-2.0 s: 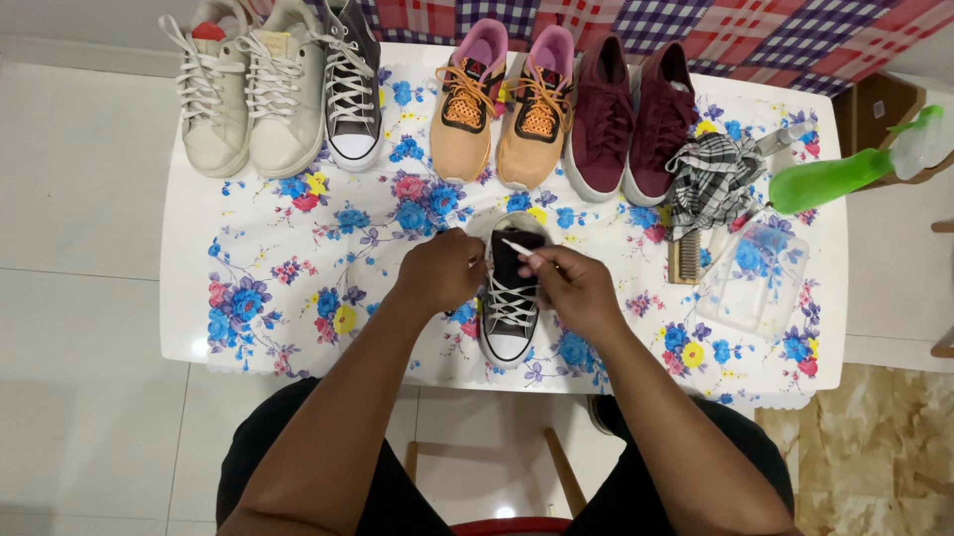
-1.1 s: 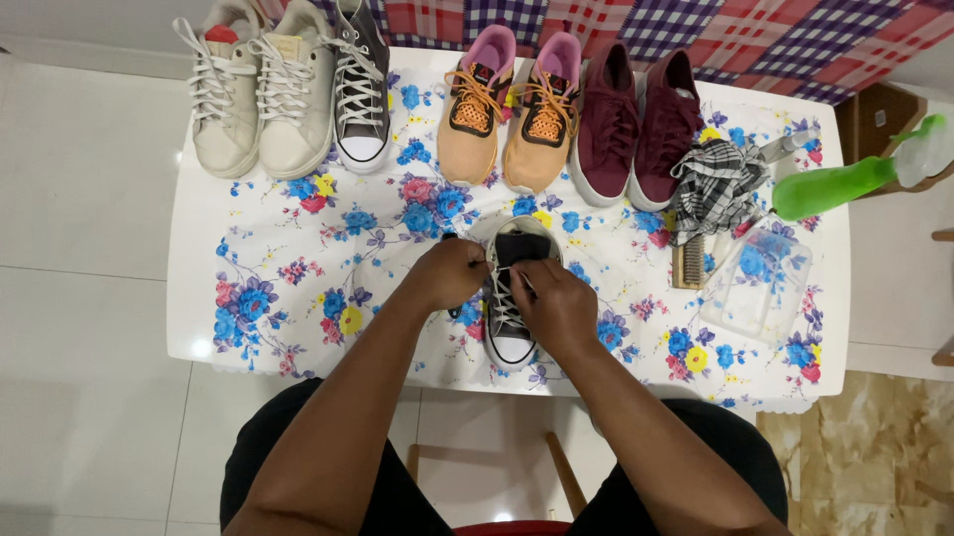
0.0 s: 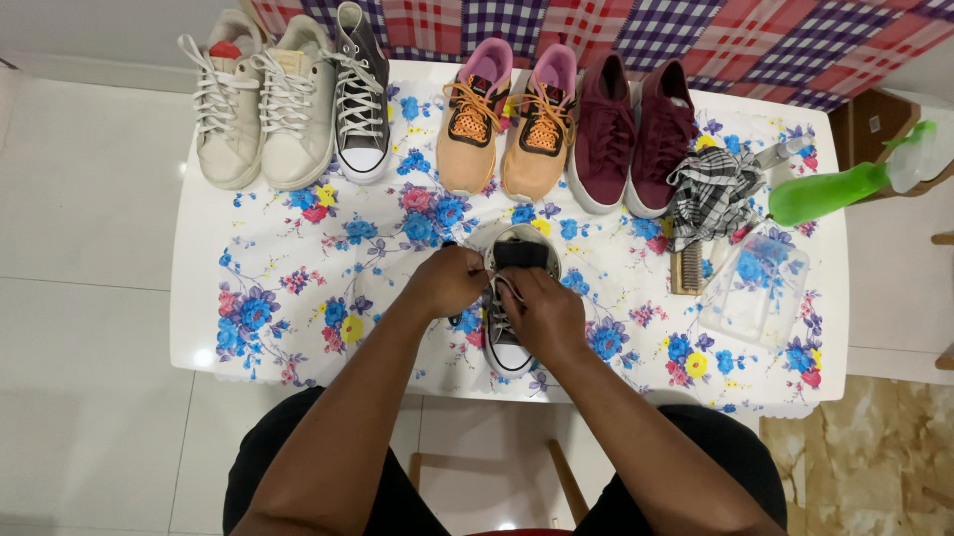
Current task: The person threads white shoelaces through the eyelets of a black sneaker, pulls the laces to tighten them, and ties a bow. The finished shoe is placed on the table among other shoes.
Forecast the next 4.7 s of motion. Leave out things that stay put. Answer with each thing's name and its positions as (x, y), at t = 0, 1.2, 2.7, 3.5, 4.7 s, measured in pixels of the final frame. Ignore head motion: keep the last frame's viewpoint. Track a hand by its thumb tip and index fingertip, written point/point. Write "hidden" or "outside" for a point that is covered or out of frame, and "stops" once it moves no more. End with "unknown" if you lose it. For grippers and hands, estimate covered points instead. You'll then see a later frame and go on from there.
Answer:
white shoelace: (501, 302) (500, 299) (506, 300) (510, 299) (524, 302)
left hand: (487, 272)/(483, 277) (487, 276)/(488, 269) (411, 254)/(416, 261) (434, 292)/(429, 275) (486, 192)/(503, 237)
right hand: (505, 285)/(505, 275) (507, 283)/(503, 277) (564, 264)/(554, 247) (570, 237)/(557, 261) (530, 268)/(518, 285)

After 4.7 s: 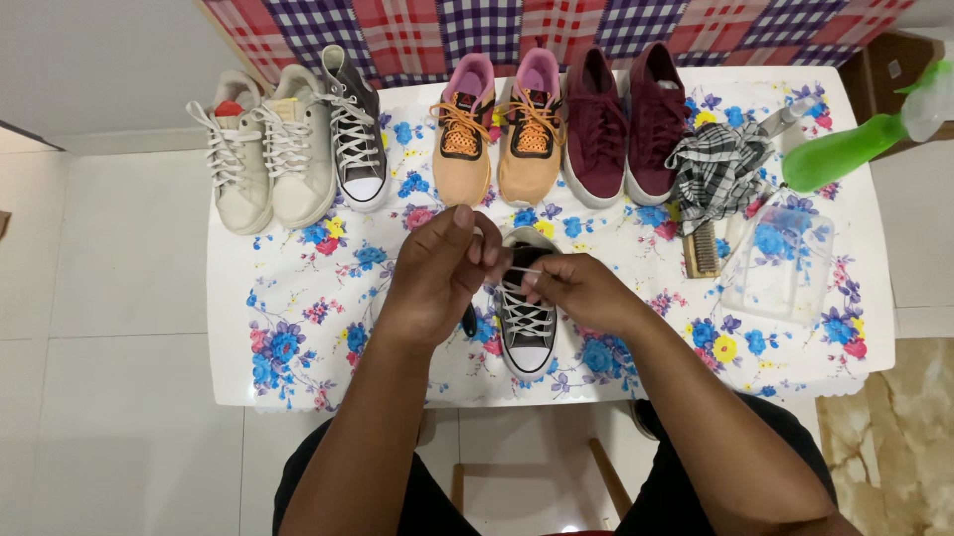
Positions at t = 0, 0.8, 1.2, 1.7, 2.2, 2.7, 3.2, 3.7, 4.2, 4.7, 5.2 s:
white shoelace: (523, 308) (544, 308) (547, 309) (548, 307) (551, 305) (552, 304) (566, 277) (532, 310) stops
left hand: (463, 210)/(486, 250) (538, 285)/(545, 286) (546, 286)/(550, 287) (541, 287)/(547, 273) (547, 287)/(551, 285) (546, 294)/(554, 270) (553, 280)/(551, 264) (524, 251)/(498, 242) (513, 260)/(499, 250) (509, 265)/(502, 249) (508, 261)/(495, 253)
right hand: (531, 273)/(522, 291) (569, 286)/(567, 290) (572, 285)/(566, 290) (566, 284)/(563, 288) (561, 286)/(558, 288) (568, 289)/(565, 286) (583, 269)/(582, 268) (566, 285)/(560, 310) (563, 279)/(560, 300) (630, 224)/(627, 227) (650, 207)/(648, 199)

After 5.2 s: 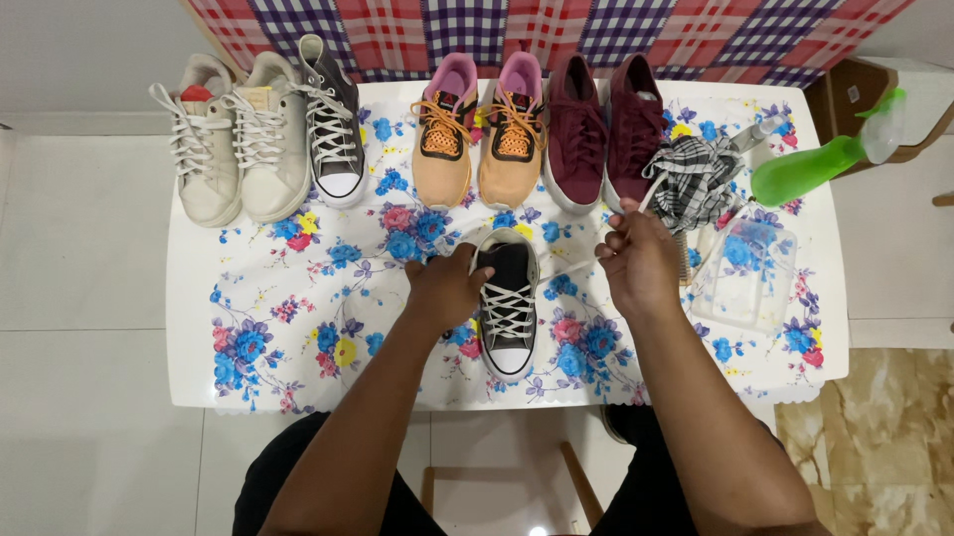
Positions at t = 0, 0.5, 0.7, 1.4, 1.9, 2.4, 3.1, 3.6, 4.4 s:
black high-top sneaker: (508, 304) (504, 305) (505, 305) (505, 304) (505, 305) (505, 304) (509, 299) (505, 283) (506, 283)
white shoelace: (511, 307) (497, 307) (497, 308) (497, 308) (494, 307) (503, 304) (498, 296) (500, 282) (500, 285)
left hand: (485, 264)/(473, 255) (464, 264)/(466, 274) (467, 265)/(469, 273) (467, 266)/(472, 274) (465, 270)/(471, 269) (446, 258)/(453, 261) (372, 211)/(387, 221) (400, 248)/(388, 267) (464, 230)/(481, 246)
right hand: (627, 215)/(625, 206) (504, 279)/(488, 256) (490, 276)/(486, 255) (500, 278)/(502, 269) (493, 276)/(492, 268) (527, 247)/(530, 238) (543, 254)/(541, 251) (550, 238)/(545, 244) (548, 243)/(542, 240)

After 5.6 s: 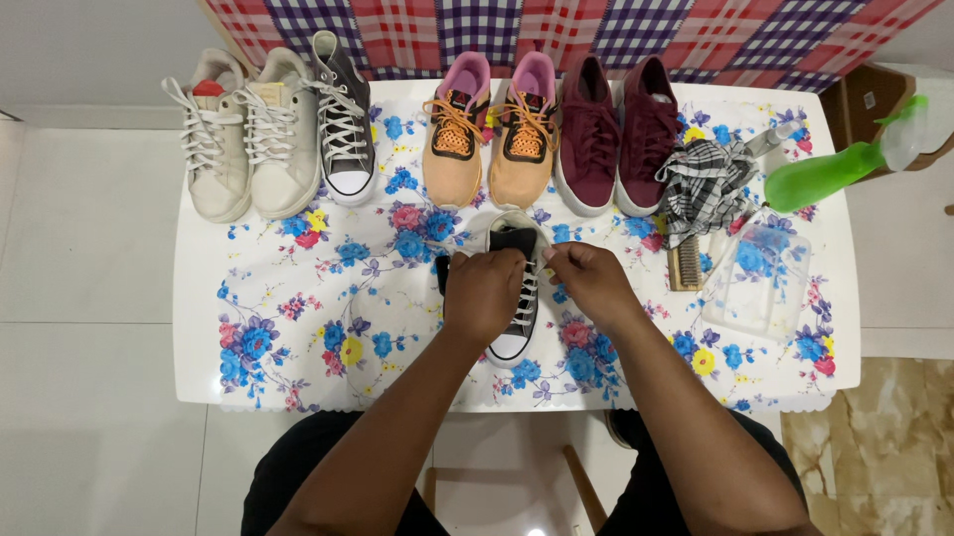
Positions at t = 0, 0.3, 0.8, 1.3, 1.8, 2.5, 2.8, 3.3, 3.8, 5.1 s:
left hand: (523, 264)/(521, 261) (526, 265)/(522, 262) (525, 267)/(519, 270) (528, 265)/(523, 264) (533, 265)/(532, 262) (460, 239)/(450, 257) (486, 229)/(489, 243) (461, 235)/(474, 240) (450, 229)/(464, 247) (554, 270)/(562, 273)
right hand: (552, 251)/(544, 256) (552, 251)/(542, 256) (551, 252)/(541, 258) (552, 252)/(542, 257) (552, 264)/(541, 263) (638, 210)/(624, 210) (601, 219)/(595, 223) (627, 211)/(628, 212) (645, 210)/(644, 211) (541, 243)/(540, 218)

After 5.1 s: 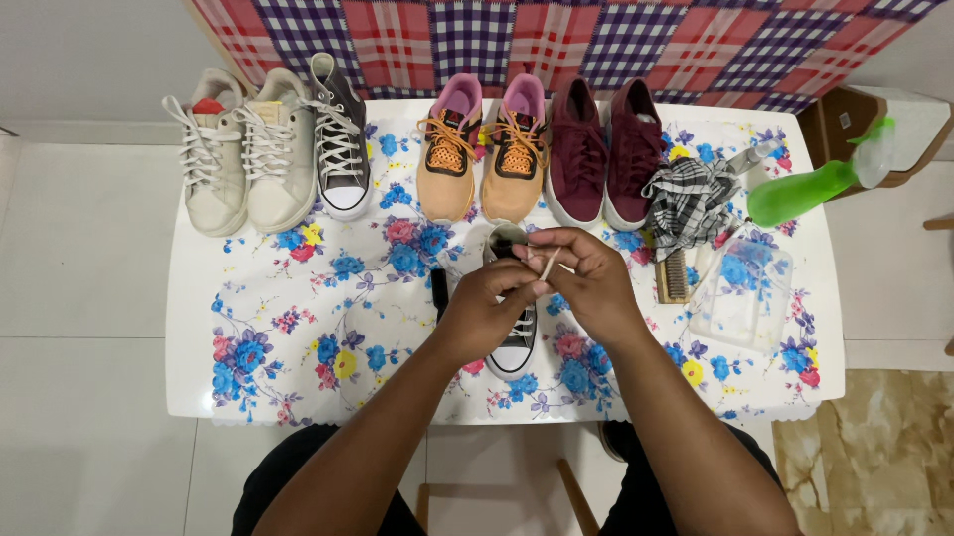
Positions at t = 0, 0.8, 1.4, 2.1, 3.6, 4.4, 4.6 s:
left hand: (543, 283)/(551, 286) (529, 266)/(533, 243) (518, 271)/(531, 235) (512, 266)/(508, 232) (481, 280)/(478, 279) (477, 263)/(488, 267) (468, 266)/(476, 267)
right hand: (530, 256)/(529, 232) (509, 272)/(505, 280) (535, 257)/(523, 248) (526, 268)/(515, 244) (531, 286)/(532, 275) (561, 282)/(546, 277) (554, 276)/(547, 278)

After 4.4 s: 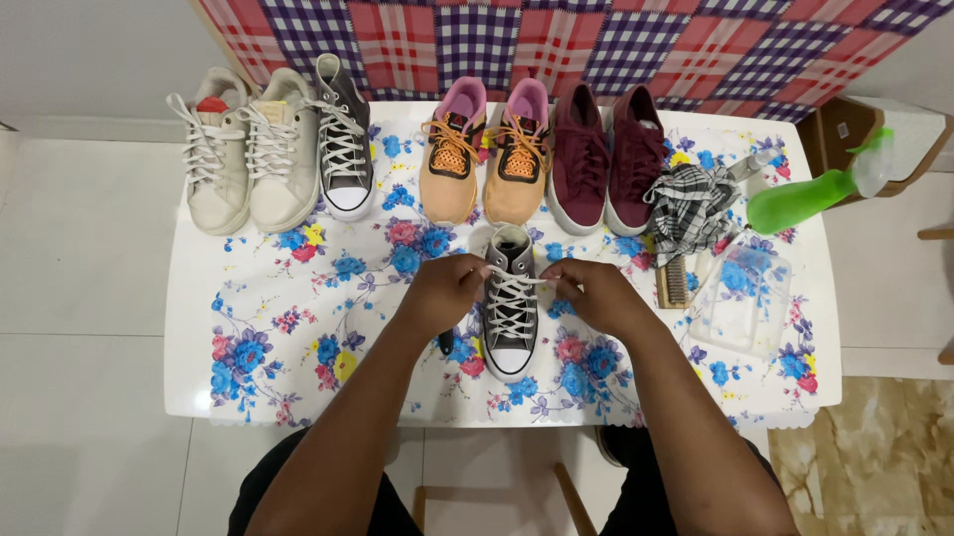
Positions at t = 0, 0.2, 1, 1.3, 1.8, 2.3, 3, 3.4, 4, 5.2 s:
left hand: (479, 266)/(490, 269) (470, 269)/(478, 270) (501, 267)/(511, 276) (501, 265)/(514, 267) (503, 273)/(511, 267) (507, 276)/(514, 272) (508, 271)/(512, 268) (506, 275)/(513, 271) (508, 270)/(508, 266) (480, 268)/(479, 272)
right hand: (563, 286)/(549, 281) (557, 280)/(549, 282) (536, 264)/(536, 275) (530, 266)/(518, 270) (523, 269)/(512, 262) (519, 277)/(516, 266) (526, 272)/(518, 269) (519, 287)/(511, 278) (521, 279)/(516, 268) (530, 276)/(533, 277)

